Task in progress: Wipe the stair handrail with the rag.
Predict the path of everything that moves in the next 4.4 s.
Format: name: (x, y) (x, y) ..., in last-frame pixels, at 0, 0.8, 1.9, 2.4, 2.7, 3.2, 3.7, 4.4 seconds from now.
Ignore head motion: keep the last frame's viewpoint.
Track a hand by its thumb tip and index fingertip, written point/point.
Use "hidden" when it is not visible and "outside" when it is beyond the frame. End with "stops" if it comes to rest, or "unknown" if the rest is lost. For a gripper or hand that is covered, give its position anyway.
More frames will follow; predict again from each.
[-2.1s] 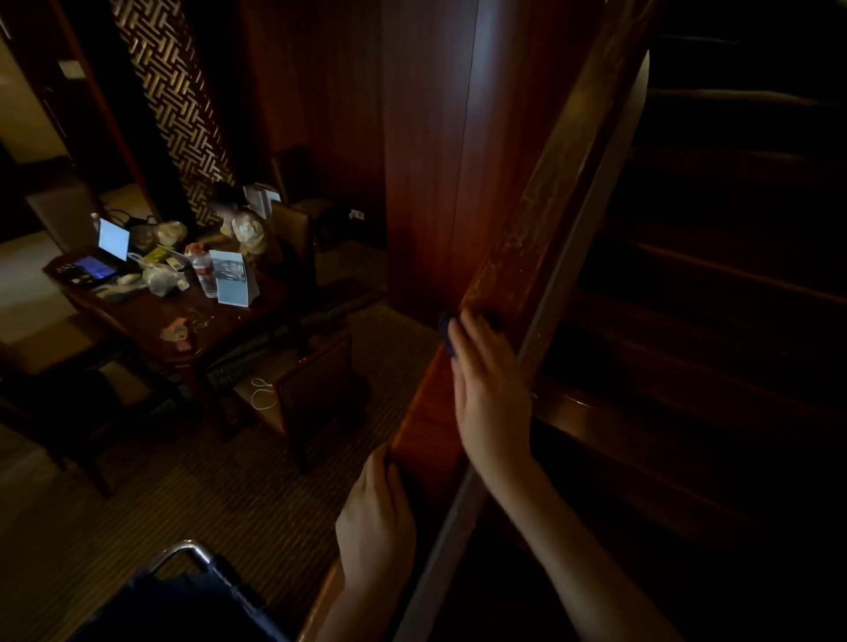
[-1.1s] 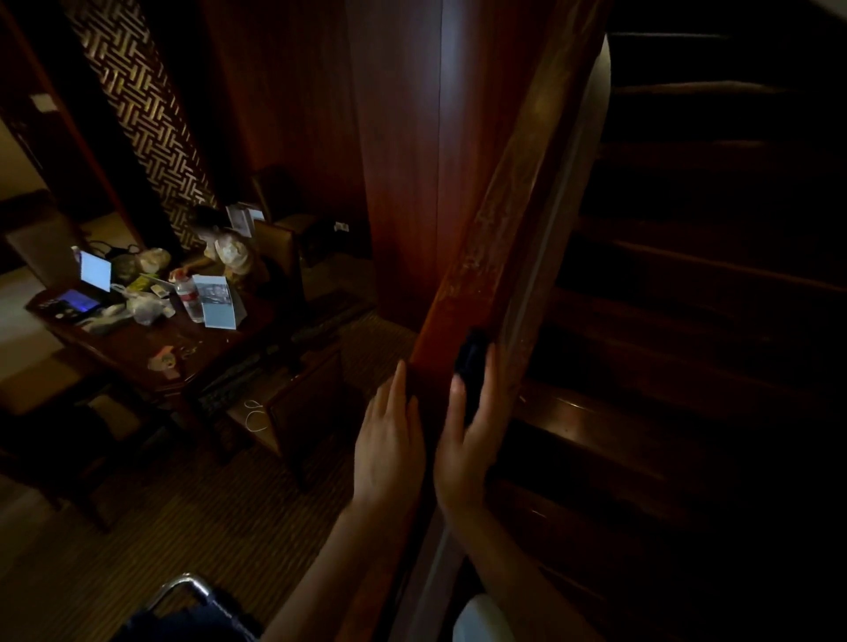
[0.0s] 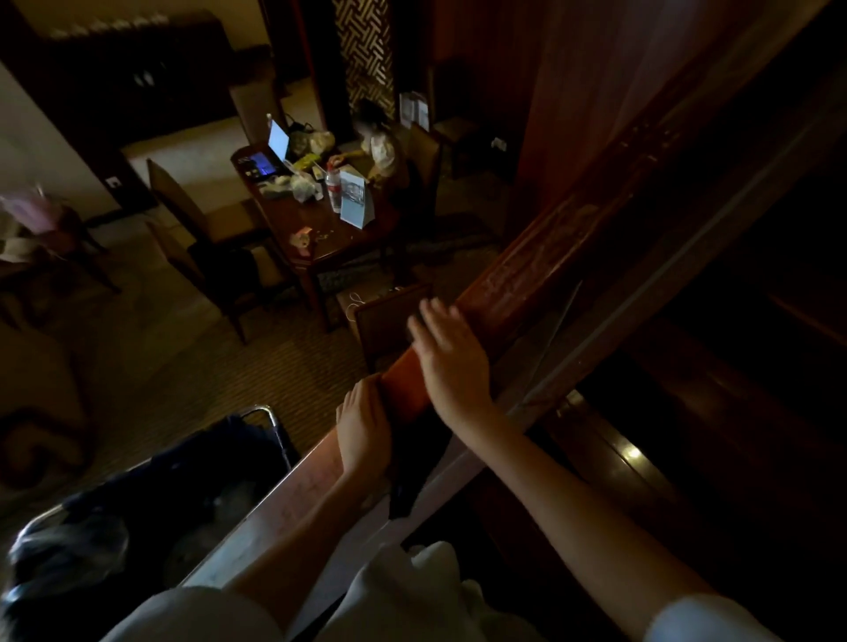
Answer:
dark blue rag: (418, 443) (405, 335) (434, 304) (521, 334) (495, 366) (565, 294) (550, 345) (532, 363)
left hand: (373, 388)/(384, 387) (373, 387)/(383, 381) (375, 385)/(383, 386) (479, 285)/(491, 289) (479, 279)/(489, 287) (488, 306)/(504, 269) (489, 310)/(509, 275) (488, 310)/(509, 274)
right hand: (424, 341)/(419, 315) (418, 345)/(411, 316) (441, 300)/(440, 271) (506, 333)/(543, 326) (470, 369)/(512, 354) (548, 308)/(575, 290) (569, 312)/(563, 312) (537, 320)/(538, 321)

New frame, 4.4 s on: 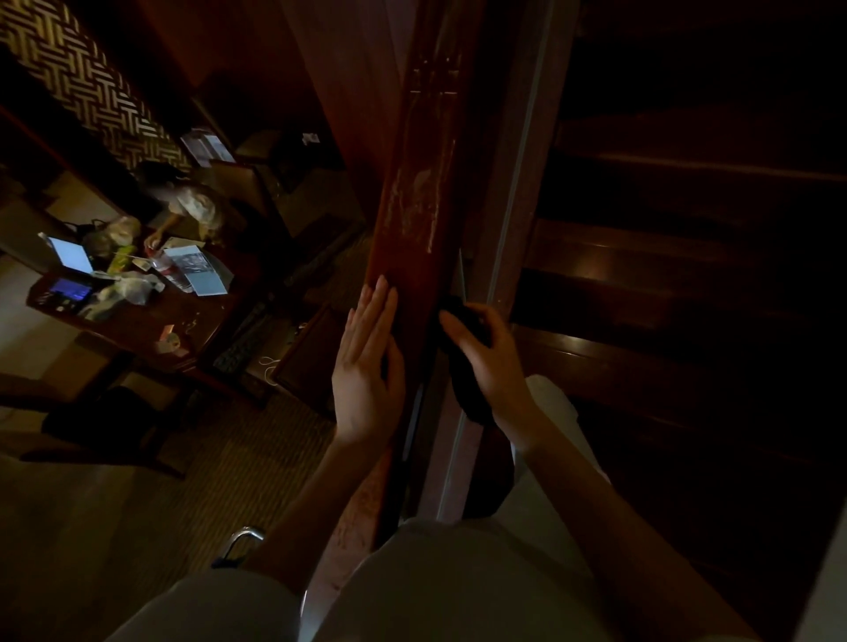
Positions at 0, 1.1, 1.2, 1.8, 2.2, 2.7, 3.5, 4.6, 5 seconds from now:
dark blue rag: (464, 357) (465, 368) (457, 364) (440, 393) (456, 357) (462, 294) (467, 283) (379, 361) (375, 358)
left hand: (391, 335)/(388, 287) (390, 338)/(388, 291) (389, 337)/(388, 290) (389, 335)/(387, 287) (391, 337)/(388, 289) (394, 342)/(392, 289) (395, 347)/(393, 288) (352, 338)/(330, 296) (349, 353)/(325, 310)
right hand: (444, 315)/(445, 311) (456, 276)/(459, 275) (444, 320)/(447, 319) (424, 397)/(435, 373) (451, 296)/(456, 278) (466, 229)/(471, 209) (461, 241)/(466, 223) (389, 354)/(359, 347) (380, 320)/(359, 300)

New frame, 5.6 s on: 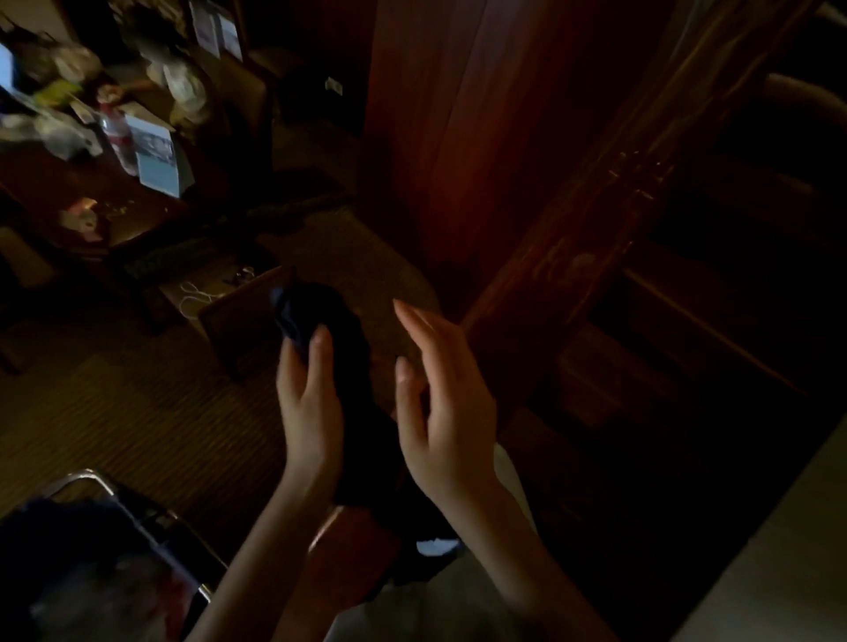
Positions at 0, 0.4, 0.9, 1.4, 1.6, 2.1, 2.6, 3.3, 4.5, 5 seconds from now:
dark blue rag: (337, 364) (369, 399) (359, 429) (395, 383) (392, 391) (377, 393) (473, 280) (487, 263) (373, 422) (451, 337)
left hand: (322, 330)/(329, 304) (381, 394)/(380, 343) (378, 421)/(393, 402) (418, 369)/(423, 355) (408, 378)/(420, 365) (395, 399)/(410, 384) (495, 279)/(505, 269) (504, 267)/(515, 252) (404, 398)/(415, 386) (456, 335)/(476, 297)
right hand: (407, 353)/(407, 300) (443, 393)/(450, 364) (445, 392)/(453, 362) (445, 390)/(453, 362) (444, 389)/(454, 362) (445, 391)/(444, 380) (446, 388)/(444, 378) (445, 391)/(443, 371) (448, 394)/(464, 364) (459, 397)/(480, 366)

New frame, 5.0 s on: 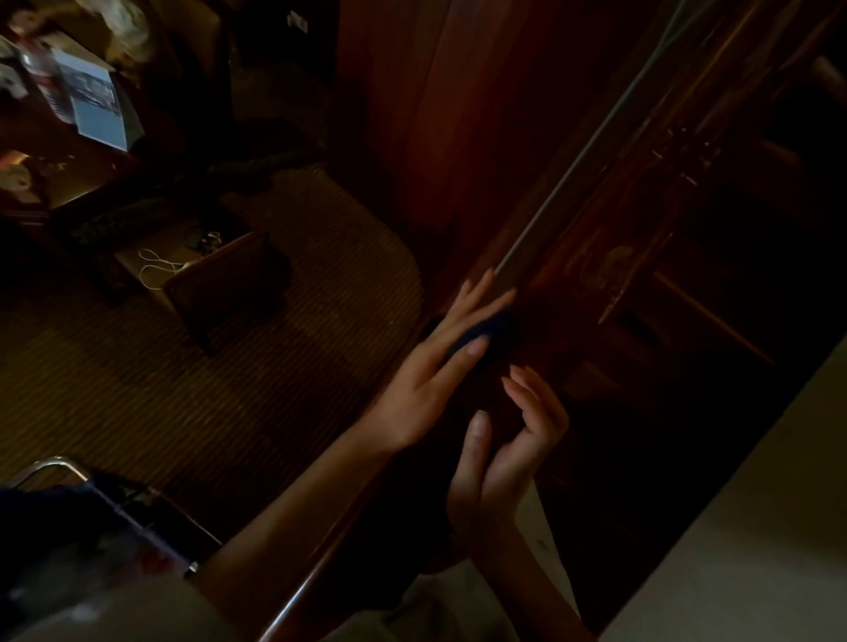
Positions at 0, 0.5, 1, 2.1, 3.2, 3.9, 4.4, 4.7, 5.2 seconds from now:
dark blue rag: (474, 338) (436, 322) (424, 383) (562, 219) (587, 326) (687, 277) (652, 301) (765, 131) (678, 121)
left hand: (480, 336)/(499, 293) (412, 293)/(383, 219) (369, 437)/(357, 392) (380, 453)/(367, 396) (584, 347)/(589, 281) (659, 277)/(660, 215) (648, 278)/(665, 216) (628, 274)/(657, 217) (555, 266)/(621, 203)
right hand: (488, 407)/(509, 372) (447, 355)/(464, 300) (421, 356)/(425, 350) (529, 279)/(537, 286) (586, 369)/(613, 335) (625, 303)/(678, 274) (634, 311)/(635, 277) (702, 200)/(737, 164) (692, 147)/(690, 103)

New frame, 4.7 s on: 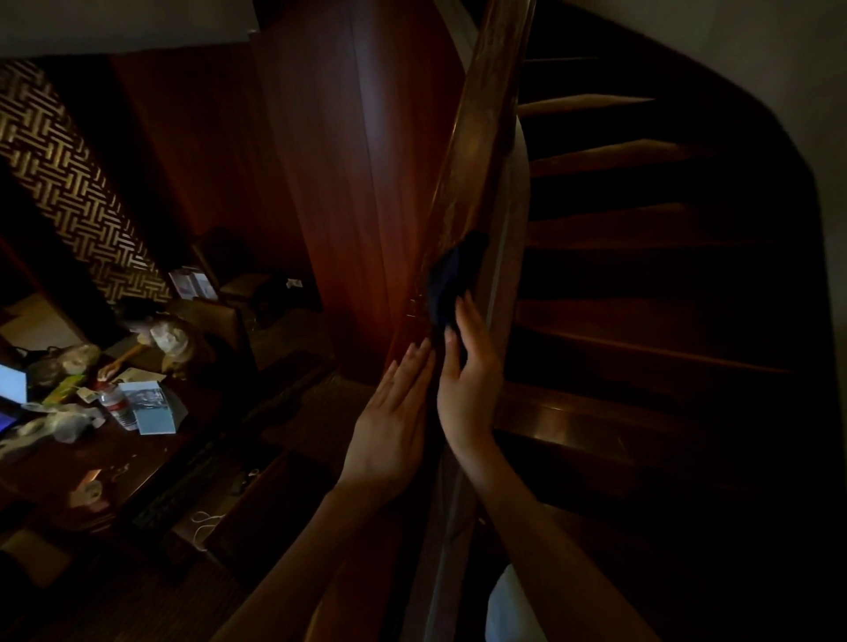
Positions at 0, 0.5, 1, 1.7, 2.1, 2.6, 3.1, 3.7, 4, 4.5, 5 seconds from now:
dark blue rag: (454, 281) (413, 294) (423, 291) (414, 384) (496, 384) (509, 372) (502, 318) (510, 304) (514, 251) (515, 231) (498, 350)
left hand: (425, 398)/(431, 351) (381, 413)/(397, 355) (382, 422)/(392, 385) (382, 424)/(394, 391) (425, 391)/(446, 368) (463, 324)/(449, 282) (462, 326)/(446, 290) (463, 325)/(451, 285) (466, 325)/(454, 284) (468, 321)/(455, 283) (463, 308)/(449, 290)
right hand: (446, 331)/(457, 300) (427, 304)/(417, 281) (438, 321)/(429, 295) (442, 397)/(441, 359) (520, 358)/(509, 369) (499, 317)/(492, 323) (481, 285)/(483, 278) (491, 247)/(501, 241) (498, 237)/(506, 227) (506, 195)/(510, 189) (473, 318)/(481, 314)

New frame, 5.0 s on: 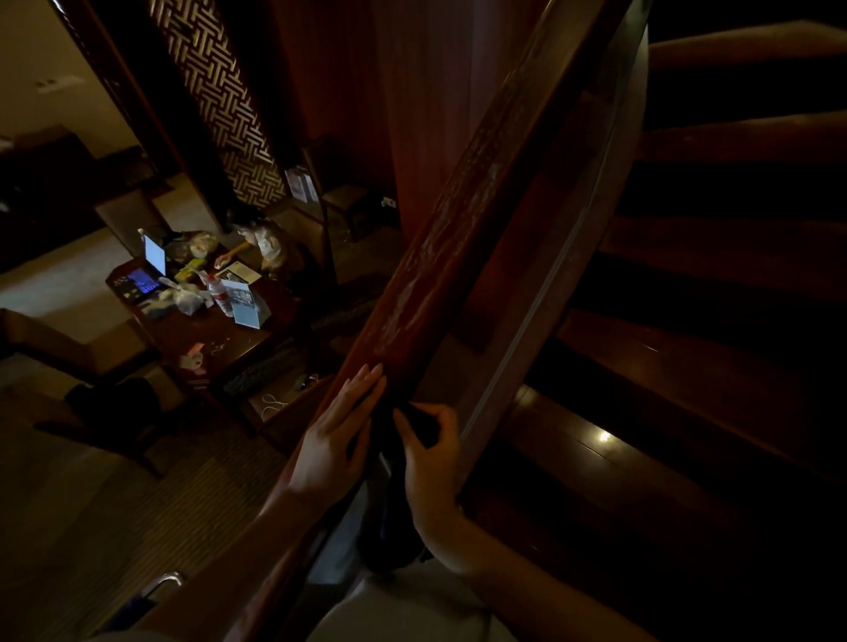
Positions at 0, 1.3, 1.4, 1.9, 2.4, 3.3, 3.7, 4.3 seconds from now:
dark blue rag: (404, 457) (450, 321) (476, 297) (395, 406) (423, 253) (370, 262) (343, 309) (346, 344)
left hand: (373, 412)/(379, 377) (370, 416)/(379, 379) (364, 418)/(379, 378) (363, 417)/(354, 363) (344, 394)/(334, 346) (339, 347)/(334, 313) (329, 300)/(338, 280) (340, 344)/(343, 310)
right hand: (393, 413)/(406, 409) (460, 291)/(475, 285) (492, 255)/(501, 250) (385, 400)/(393, 382) (413, 251)/(415, 231) (370, 265)/(369, 249) (334, 305)/(344, 299) (387, 248)/(396, 237)

